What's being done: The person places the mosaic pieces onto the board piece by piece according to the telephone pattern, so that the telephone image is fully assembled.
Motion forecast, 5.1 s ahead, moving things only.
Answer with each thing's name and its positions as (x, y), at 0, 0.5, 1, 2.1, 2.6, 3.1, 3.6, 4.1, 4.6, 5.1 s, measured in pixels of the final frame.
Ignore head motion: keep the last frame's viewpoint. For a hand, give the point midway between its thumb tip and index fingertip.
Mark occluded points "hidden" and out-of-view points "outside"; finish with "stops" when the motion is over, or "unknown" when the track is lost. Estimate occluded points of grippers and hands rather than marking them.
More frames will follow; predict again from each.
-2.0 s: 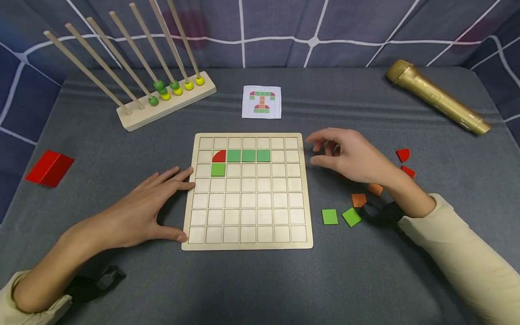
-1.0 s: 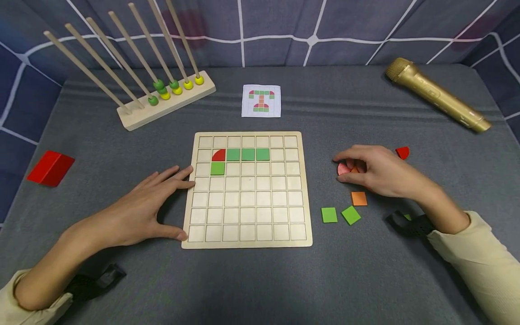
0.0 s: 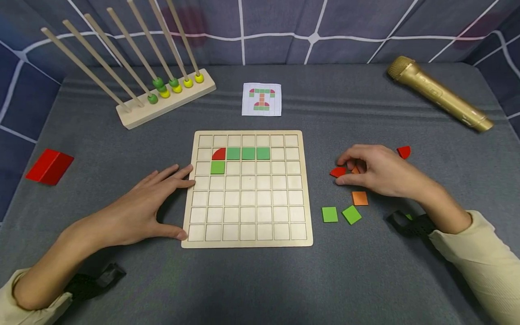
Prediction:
red quarter-circle tile: (338, 172) (337, 176) (337, 175) (278, 151) stops
right hand: (338, 177) (336, 181) (333, 181) (275, 155) (270, 156) (272, 156) (269, 157) (268, 157) (279, 155) (355, 151)

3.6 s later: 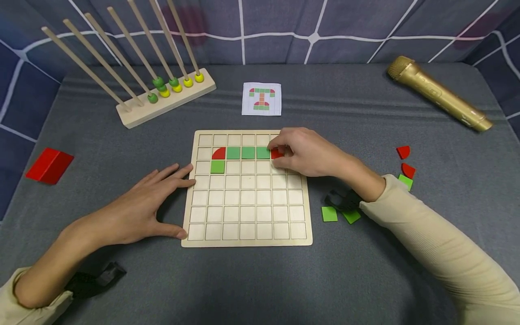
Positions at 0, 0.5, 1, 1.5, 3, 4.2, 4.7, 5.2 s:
light green square tile: (405, 181) (405, 181) (405, 181) (405, 181) (405, 181) (388, 173) (325, 166) (282, 164)
right hand: (269, 157) (268, 156) (279, 155) (355, 150) (402, 182) (391, 179) (326, 171) (281, 166)

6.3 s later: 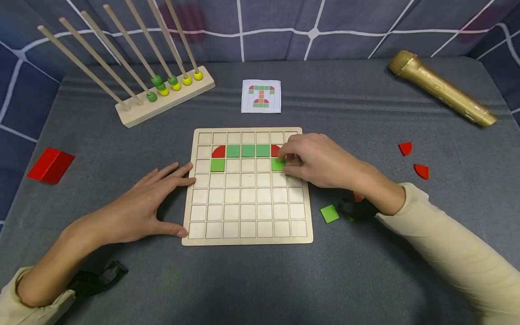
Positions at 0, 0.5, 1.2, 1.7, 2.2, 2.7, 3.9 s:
orange square tile: (356, 168) (356, 168) (356, 169) (354, 168) (354, 168) (334, 166) (249, 164)
right hand: (282, 167) (336, 176) (357, 174) (354, 172) (354, 170) (335, 170) (247, 166)

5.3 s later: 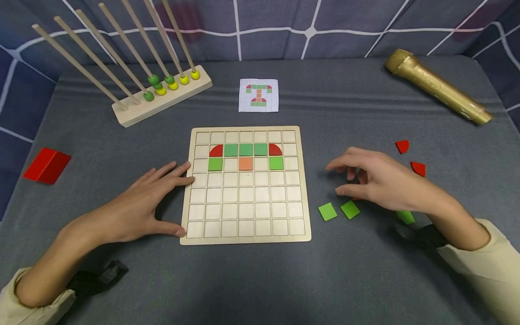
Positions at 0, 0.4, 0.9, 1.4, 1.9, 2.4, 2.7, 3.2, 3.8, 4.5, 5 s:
orange square tile: (358, 192) (358, 192) (357, 191) (356, 188) (331, 181) (260, 177) (245, 178) stops
right hand: (330, 184) (360, 200) (358, 198) (358, 195) (332, 189) (260, 183) (245, 182) (243, 182) (251, 175) (350, 180) (378, 181)

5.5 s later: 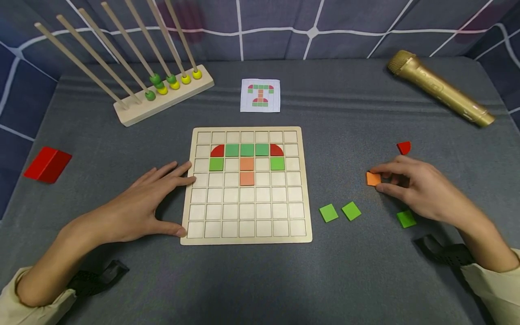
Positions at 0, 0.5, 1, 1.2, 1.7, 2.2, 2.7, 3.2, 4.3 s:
orange square tile: (373, 179) (374, 180) (367, 182) (362, 180) (323, 184) (259, 188) (247, 191) stops
right hand: (375, 181) (376, 184) (366, 184) (361, 185) (321, 189) (254, 187) (243, 192) (247, 194) (284, 180)

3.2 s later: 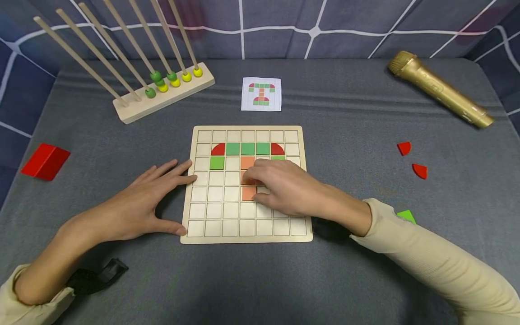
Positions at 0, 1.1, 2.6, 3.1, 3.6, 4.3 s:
red quarter-circle tile: (404, 148) (404, 148) (402, 150) (397, 149) (393, 151) (373, 157)
right hand: (248, 193) (285, 179) (401, 149) (398, 152) (391, 150) (368, 159)

